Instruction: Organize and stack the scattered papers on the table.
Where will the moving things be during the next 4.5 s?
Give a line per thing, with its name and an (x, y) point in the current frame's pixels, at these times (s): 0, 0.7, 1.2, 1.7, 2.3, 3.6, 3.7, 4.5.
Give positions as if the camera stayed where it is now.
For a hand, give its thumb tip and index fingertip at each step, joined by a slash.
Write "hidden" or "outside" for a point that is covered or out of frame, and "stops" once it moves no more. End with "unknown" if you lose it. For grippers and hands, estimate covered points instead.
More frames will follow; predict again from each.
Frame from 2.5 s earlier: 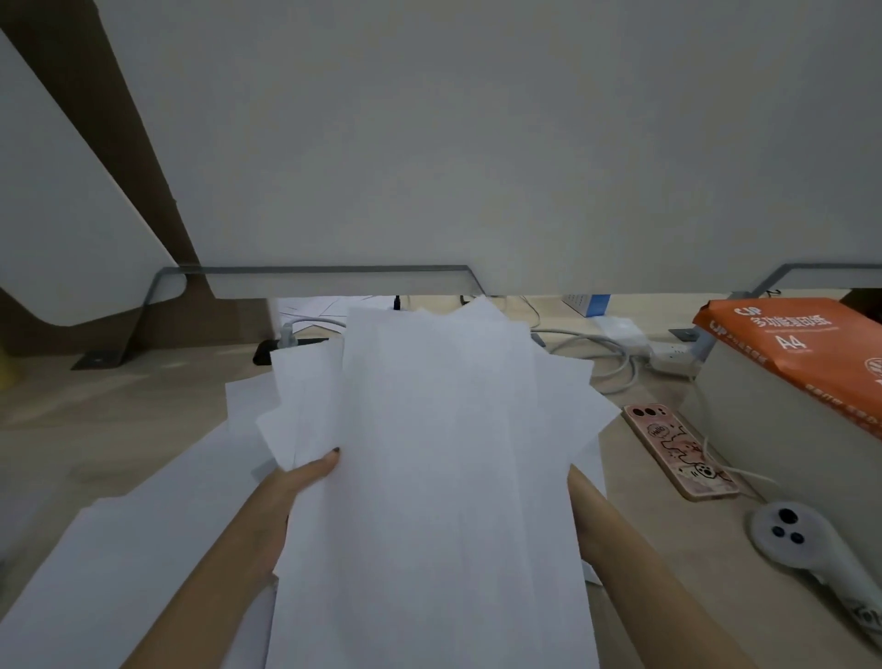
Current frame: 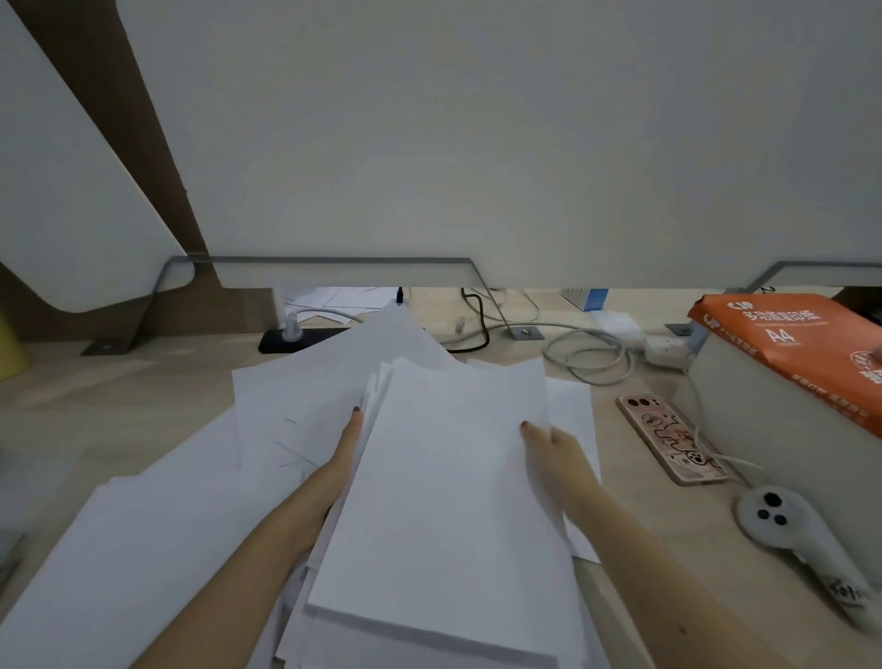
bundle of white paper sheets: (448, 503) (460, 338) (455, 366) (426, 400) (442, 375) (434, 406) (432, 410) (323, 474)
left hand: (351, 399)/(363, 420) (379, 335)/(386, 315) (396, 319)/(391, 278) (366, 375)/(365, 332) (374, 366)/(377, 327) (356, 316)/(332, 287) (349, 341)/(328, 308) (189, 412)/(218, 426)
right hand: (527, 425)/(515, 443) (537, 383)/(517, 363) (555, 332)/(530, 302) (501, 391)/(482, 388) (540, 389)/(505, 363) (534, 408)/(500, 371) (527, 422)/(499, 384) (414, 421)/(391, 414)

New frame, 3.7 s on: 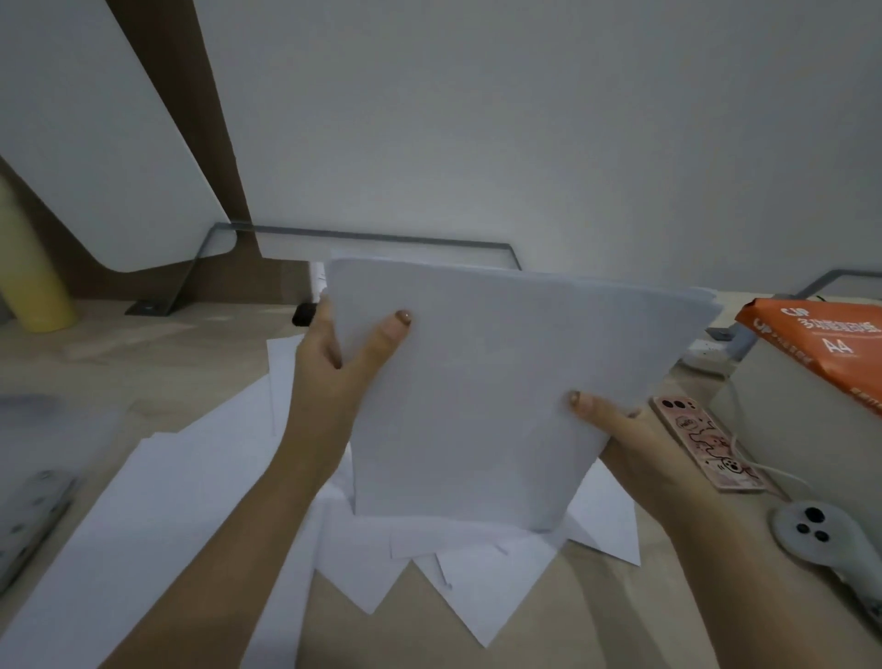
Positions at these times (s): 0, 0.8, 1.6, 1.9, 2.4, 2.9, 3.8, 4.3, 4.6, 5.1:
bundle of white paper sheets: (482, 393) (357, 450) (169, 649) (177, 639) (214, 530) stops
bundle of white paper sheets: (606, 517) (606, 517) (606, 517) (606, 517) (517, 469) (523, 472) (549, 472) (521, 478) (527, 473) (661, 421)
left hand: (407, 316)/(384, 283) (238, 377)/(263, 393) (44, 595)/(33, 528) (101, 566)/(78, 507) (385, 457)/(355, 413) (418, 458)/(373, 437) (417, 441)/(389, 416) (434, 459)/(434, 455) (428, 469)/(438, 455) (496, 408)/(488, 431)
right hand: (584, 413)/(549, 373) (454, 404)/(431, 395) (275, 562)/(263, 588) (351, 487)/(346, 530) (512, 396)/(537, 376) (500, 393)/(518, 403) (613, 465)/(605, 460) (584, 475)/(581, 472) (588, 484)/(578, 469) (713, 482)/(698, 457)

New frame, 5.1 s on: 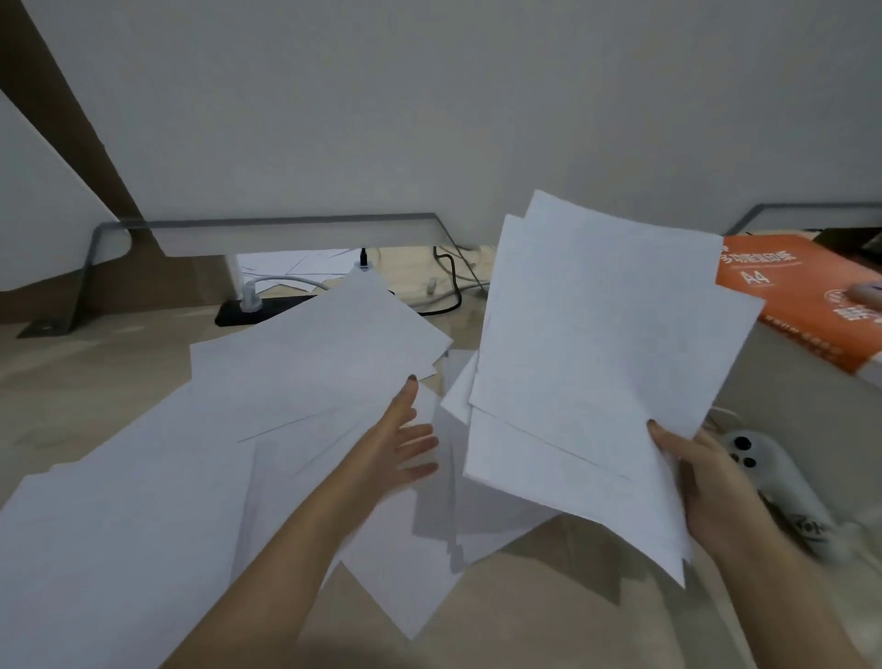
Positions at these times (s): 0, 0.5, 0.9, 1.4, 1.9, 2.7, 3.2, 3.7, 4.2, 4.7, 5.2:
bundle of white paper sheets: (593, 372) (568, 493) (596, 468) (582, 309) (505, 337) (535, 339) (496, 358) (503, 352) (333, 437) outside outside
left hand: (420, 382)/(424, 407) (446, 426)/(445, 417) (490, 427)/(484, 423) (468, 305)/(453, 272) (407, 309)/(404, 290) (420, 272)/(416, 263) (417, 299)/(413, 278) (432, 376)/(420, 364) (223, 360)/(253, 382) outside outside
right hand: (643, 426)/(629, 404) (628, 490)/(616, 471) (654, 488)/(640, 454) (631, 424)/(616, 374) (568, 377)/(546, 345) (605, 346)/(592, 323) (605, 347)/(566, 317) (554, 407)/(541, 384) (464, 420)/(447, 427) (214, 579)/(220, 582) (196, 603)/(209, 619)

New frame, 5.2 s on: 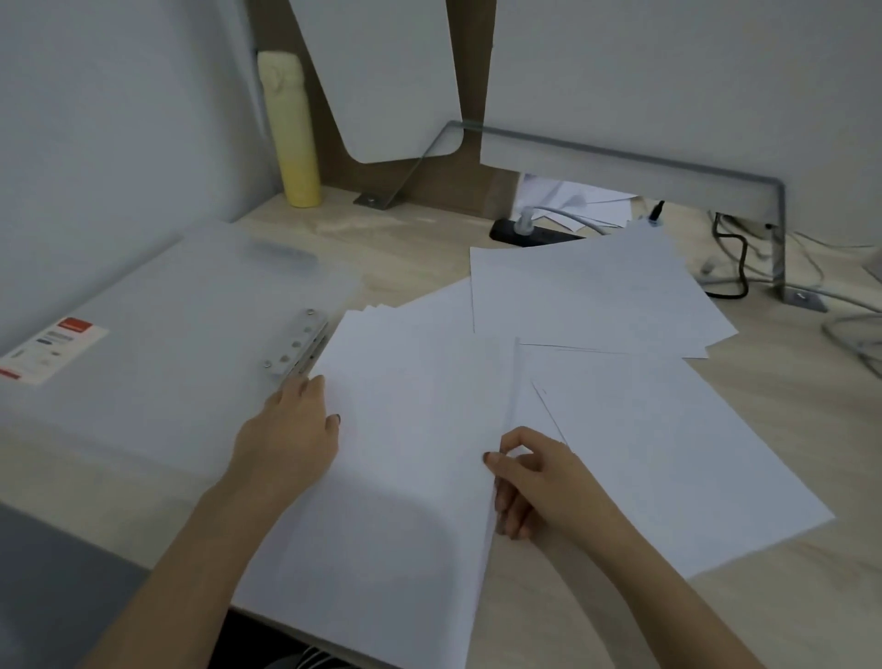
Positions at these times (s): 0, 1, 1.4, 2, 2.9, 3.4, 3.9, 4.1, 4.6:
bundle of white paper sheets: (393, 476) (404, 400) stops
thin bundle of white paper sheets: (668, 448) (622, 468) (613, 475) (777, 483) (780, 478) (788, 428) stops
loose white paper sheets: (599, 292) (599, 292) (699, 258) outside hidden hidden hidden hidden hidden
loose white paper sheets: (444, 303) (444, 303) (444, 303) (444, 303) (444, 303) (541, 372) (541, 377) (556, 370) (748, 378)
left hand: (328, 403)/(317, 384) (604, 375)/(560, 328) (558, 359)/(562, 357) (726, 438)/(727, 431) (671, 424)/(645, 390) (505, 368)/(487, 330) (495, 373)/(481, 329) (488, 373)/(478, 328) (549, 356)/(543, 328)
right hand: (488, 453)/(496, 470) (686, 440)/(704, 461) (690, 439)/(703, 449) (830, 486)/(802, 473) outside (566, 364)/(593, 340) (573, 352)/(596, 357) (597, 320)/(592, 318) (841, 363)/(828, 361)

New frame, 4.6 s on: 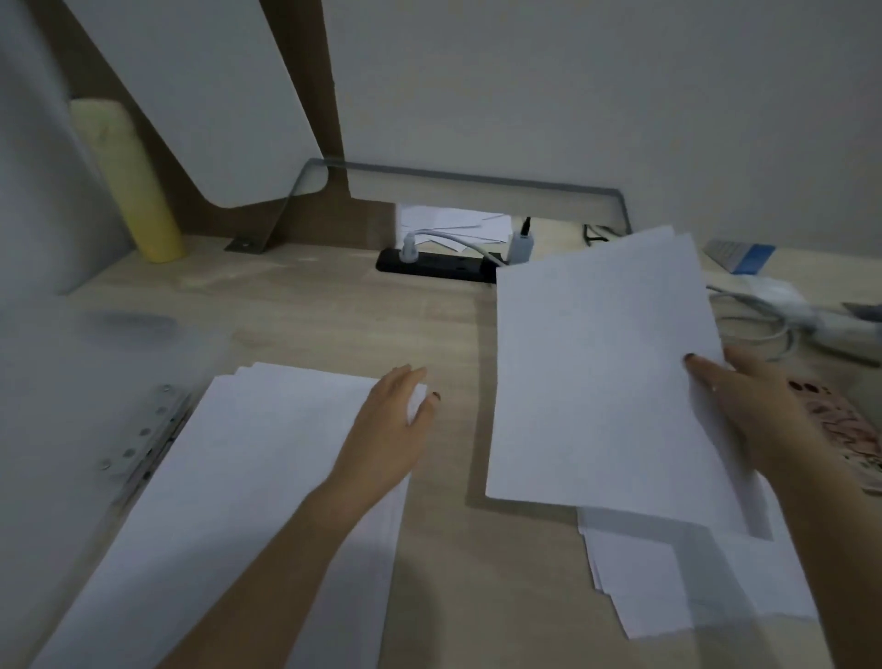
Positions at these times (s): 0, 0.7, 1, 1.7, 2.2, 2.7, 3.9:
thin bundle of white paper sheets: (689, 579) (647, 487) (639, 512) (772, 291) (709, 347) (659, 374) (280, 561)
left hand: (433, 392)/(428, 360) (568, 424)/(544, 425) (524, 428)/(526, 434) (591, 278)/(598, 245) (587, 342)/(584, 304) (531, 380)/(546, 349) (214, 497)/(201, 461)
right hand: (683, 355)/(675, 353) (744, 477)/(756, 496) (705, 478)/(688, 473) (829, 375)/(798, 327) (746, 406)/(734, 369) (704, 422)/(689, 409) (400, 532)/(397, 489)

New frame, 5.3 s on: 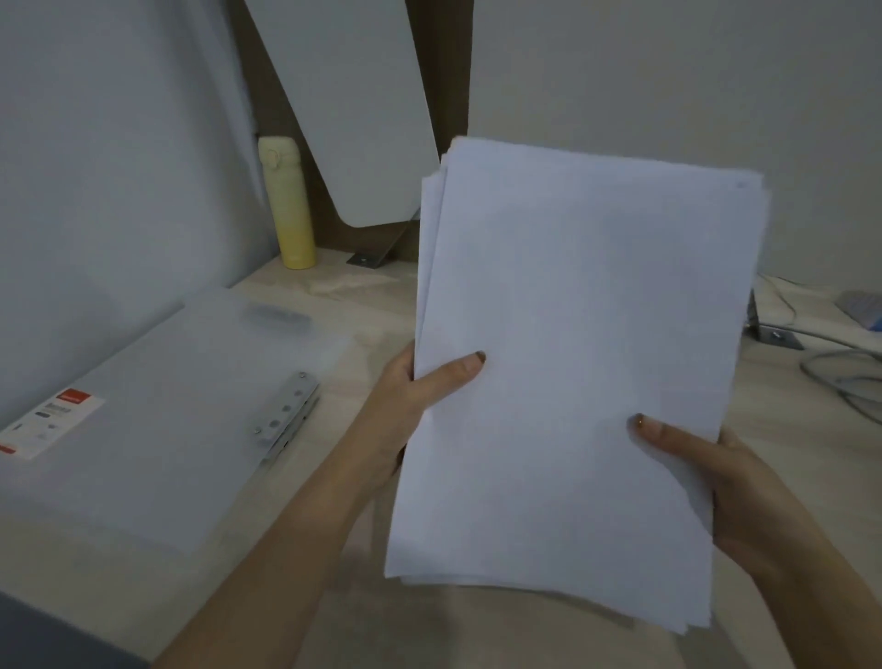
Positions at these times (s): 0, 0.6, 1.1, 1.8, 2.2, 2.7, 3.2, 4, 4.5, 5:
thick stack of white paper: (572, 379) (666, 365) (666, 375) (680, 375) (670, 378) (674, 377) (669, 376) (663, 386) (674, 389) (649, 394)
left hand: (480, 357)/(481, 336) (608, 207)/(604, 211) (560, 168)/(590, 188) (610, 263)/(591, 225) (615, 282)/(601, 262) (597, 165)/(623, 191) (611, 279)/(579, 270) (623, 309)/(593, 292) outside/(789, 229) (816, 269)/(745, 259)
right hand: (637, 432)/(616, 399) (768, 345)/(765, 309) (793, 345)/(766, 303) (878, 268)/(813, 256) outside/(877, 246) outside/(858, 253) (773, 361)/(746, 328) (734, 413)/(727, 381) (764, 420)/(701, 374) (685, 502)/(652, 450)

